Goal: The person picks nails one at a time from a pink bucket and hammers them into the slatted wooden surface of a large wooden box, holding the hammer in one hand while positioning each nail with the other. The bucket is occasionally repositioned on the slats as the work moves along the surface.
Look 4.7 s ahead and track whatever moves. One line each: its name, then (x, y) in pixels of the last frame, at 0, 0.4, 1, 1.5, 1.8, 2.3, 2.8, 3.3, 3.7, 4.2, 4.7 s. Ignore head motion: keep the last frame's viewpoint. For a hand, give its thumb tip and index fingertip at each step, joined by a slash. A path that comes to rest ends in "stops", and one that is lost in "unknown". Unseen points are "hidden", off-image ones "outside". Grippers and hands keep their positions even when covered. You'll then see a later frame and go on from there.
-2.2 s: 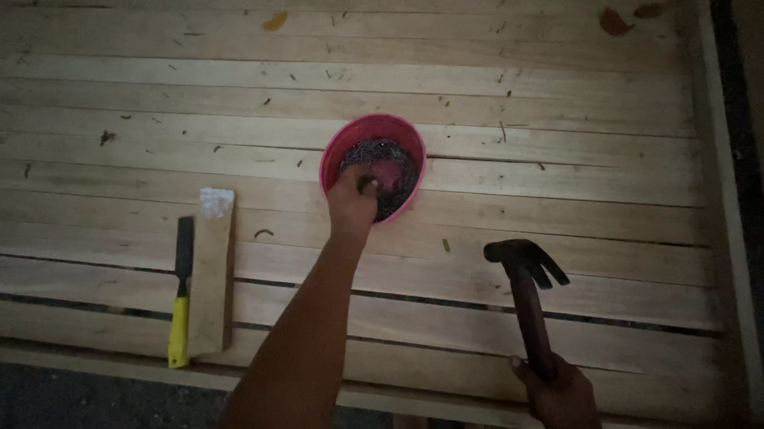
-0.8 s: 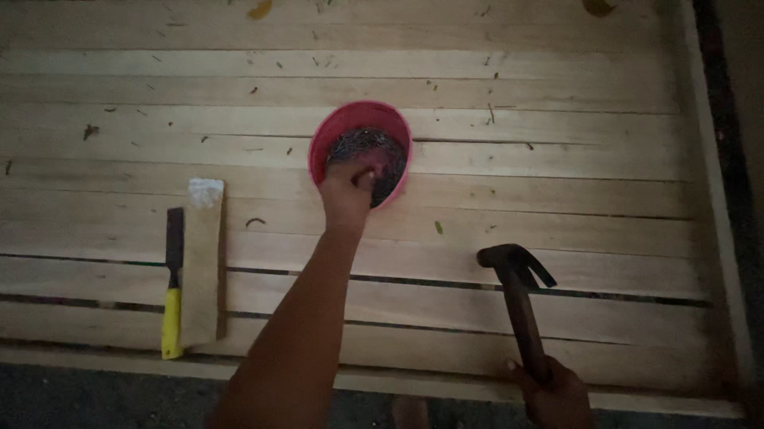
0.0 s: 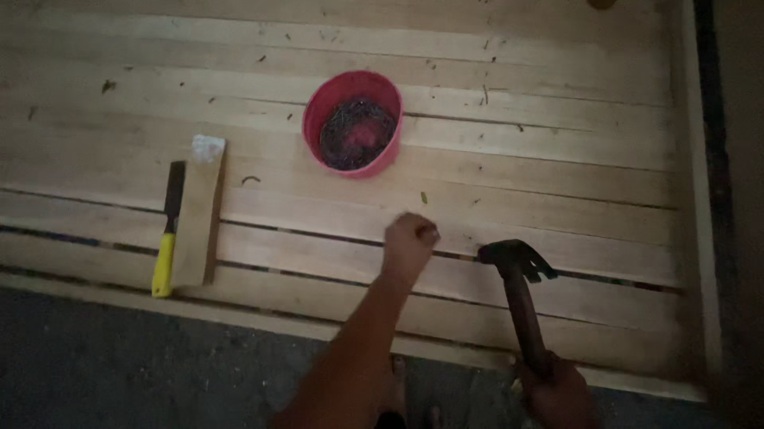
claw hammer: (518, 291) (518, 309) (520, 316) (519, 317) (509, 317) (510, 314) (519, 315) (505, 311) stops
small metal nail: (434, 234) (466, 270) (469, 277) (470, 279) (467, 278) (468, 279) hidden hidden hidden hidden hidden
left hand: (433, 232)/(431, 226) (464, 275)/(463, 271) (464, 281)/(466, 276) (467, 281)/(469, 279) (466, 281)/(467, 279) (462, 282)/(465, 278) (452, 284)/(456, 272) (441, 276)/(439, 272) stops
right hand: (514, 357)/(529, 375) (524, 382)/(534, 390) (516, 381)/(527, 395) (519, 385)/(530, 384) (514, 390)/(523, 387) (520, 387)/(532, 379) (524, 386)/(535, 378) (520, 379)/(531, 367) (521, 380)/(529, 355) (521, 377)/(534, 370) (519, 379)/(532, 373)

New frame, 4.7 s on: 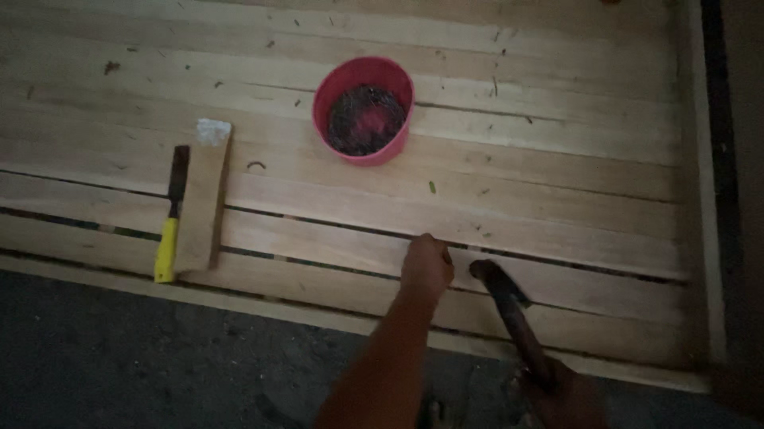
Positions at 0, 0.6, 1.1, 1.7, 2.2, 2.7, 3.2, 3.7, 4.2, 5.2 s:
claw hammer: (507, 306) (526, 302) (525, 302) (501, 316) (483, 255) (492, 238) (488, 241) (497, 257) (505, 278) (523, 343)
left hand: (447, 264)/(444, 263) (446, 262)/(444, 261) (471, 272)/(472, 269) (441, 253)/(441, 250) (405, 137)/(397, 131) (379, 140)/(371, 140) (367, 116)/(369, 109) (364, 129)/(363, 111) (371, 139)/(365, 126) (466, 301)/(467, 297)
right hand: (523, 372)/(536, 366) (525, 369)/(537, 364) (520, 364)/(537, 373) (513, 378)/(523, 377) (485, 314)/(496, 313) (481, 291)/(492, 301) (480, 293)/(493, 306) (487, 313)/(503, 321) (492, 338)/(507, 344) (523, 417)/(534, 428)

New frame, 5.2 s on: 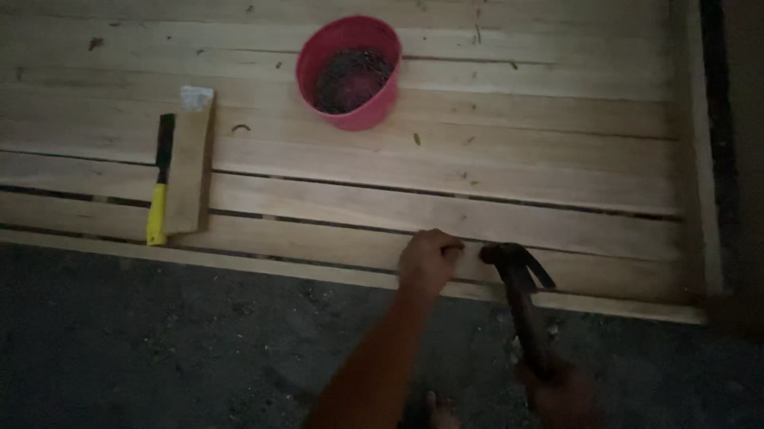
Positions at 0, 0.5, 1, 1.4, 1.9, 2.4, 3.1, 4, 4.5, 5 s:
claw hammer: (519, 296) (512, 299) (512, 296) (510, 298) (522, 300) (503, 297) (519, 301) (426, 175) (378, 113) (346, 52)
pink bucket of nails: (349, 73) (349, 73) (349, 73) (349, 73) (349, 73) (349, 73) (349, 73) (349, 73) (360, 73) (265, 57)
left hand: (456, 249)/(458, 246) (457, 258)/(460, 253) (456, 263)/(461, 260) (458, 259)/(458, 256) (440, 258)/(441, 258) (440, 259)/(438, 260) (441, 259)/(438, 257) (359, 156)/(361, 157) (339, 121)/(338, 109) (269, 84)/(266, 82)
right hand: (520, 365)/(533, 377) (511, 365)/(525, 368) (509, 367)/(525, 369) (508, 369)/(519, 366) (511, 368)/(517, 366) (505, 365)/(512, 367) (507, 372)/(515, 371) (402, 236)/(411, 259) (350, 166)/(361, 190) (326, 109)/(338, 134)

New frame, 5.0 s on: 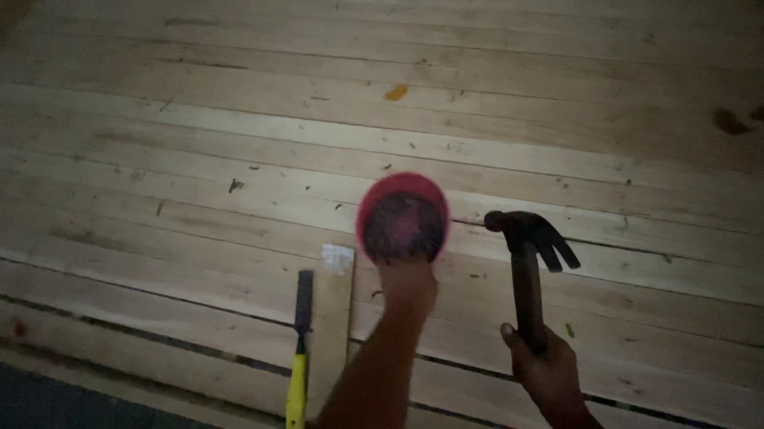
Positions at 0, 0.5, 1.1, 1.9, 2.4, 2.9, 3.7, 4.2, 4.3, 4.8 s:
claw hammer: (525, 267) (474, 232) (441, 192) (468, 159) (479, 156) (489, 163) (478, 205) stops
pink bucket of nails: (402, 220) (322, 172) (323, 158) stops
small metal nail: hidden hidden hidden hidden hidden hidden (429, 152) (443, 167) stops
left hand: (424, 271)/(416, 262) (362, 198)/(340, 177) (350, 188)/(350, 174) (359, 158)/(363, 149) (352, 154)/(341, 140) (344, 146)/(335, 134) (426, 154)/(427, 149) (439, 170)/(442, 166) stops
right hand: (504, 328)/(516, 354) (447, 284)/(454, 304) (412, 238)/(418, 260) (445, 205)/(452, 223) (455, 202)/(462, 221) (465, 206)/(468, 224) (464, 242)/(473, 259) (463, 239)/(468, 256) (464, 242)/(469, 257) (465, 246)/(473, 260)

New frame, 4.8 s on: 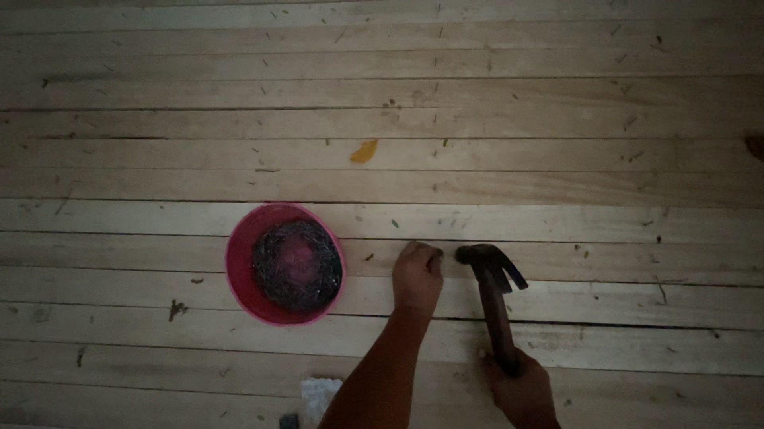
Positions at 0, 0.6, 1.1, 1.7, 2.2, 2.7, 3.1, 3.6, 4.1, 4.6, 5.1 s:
claw hammer: (492, 296) (488, 295) (489, 295) (478, 301) (506, 299) (479, 285) (480, 281) (480, 287) (492, 286) stops
pink bucket of nails: (285, 263) (285, 263) (285, 263) (285, 263) (285, 263) (285, 263) (285, 263) (285, 263) (291, 255) (334, 253) (331, 257)
left hand: (435, 257)/(438, 253) (439, 258)/(440, 256) (440, 259)/(442, 257) (438, 261)/(440, 259) (418, 278)/(420, 265) (419, 294)/(423, 276) (419, 292)/(421, 276) (417, 295)/(421, 276) (322, 251)/(311, 231) (374, 258)/(373, 252) (352, 255)/(349, 243)

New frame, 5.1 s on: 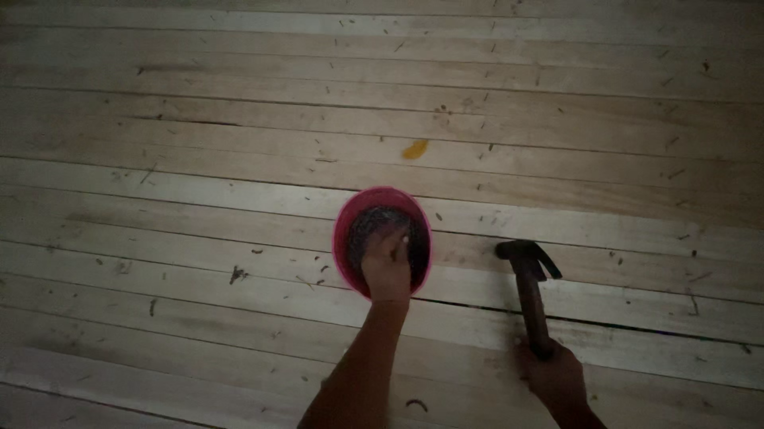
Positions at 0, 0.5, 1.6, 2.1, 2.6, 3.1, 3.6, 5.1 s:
claw hammer: (528, 287) (529, 287) (531, 321) (528, 323) (515, 324) (532, 326) (516, 321) (515, 278)
left hand: (403, 240)/(402, 230) (406, 243)/(403, 236) (477, 286)/(476, 280) (478, 288)/(478, 287) (474, 287)/(476, 287) (459, 300)/(462, 295) (459, 295)/(460, 291) (457, 298)/(457, 290)
right hand: (519, 344)/(526, 354) (515, 342)/(526, 358) (524, 379)/(536, 391) (522, 381)/(539, 394) (521, 386)/(535, 390) (524, 384)/(537, 388) (521, 384)/(533, 389) (513, 339)/(532, 355)

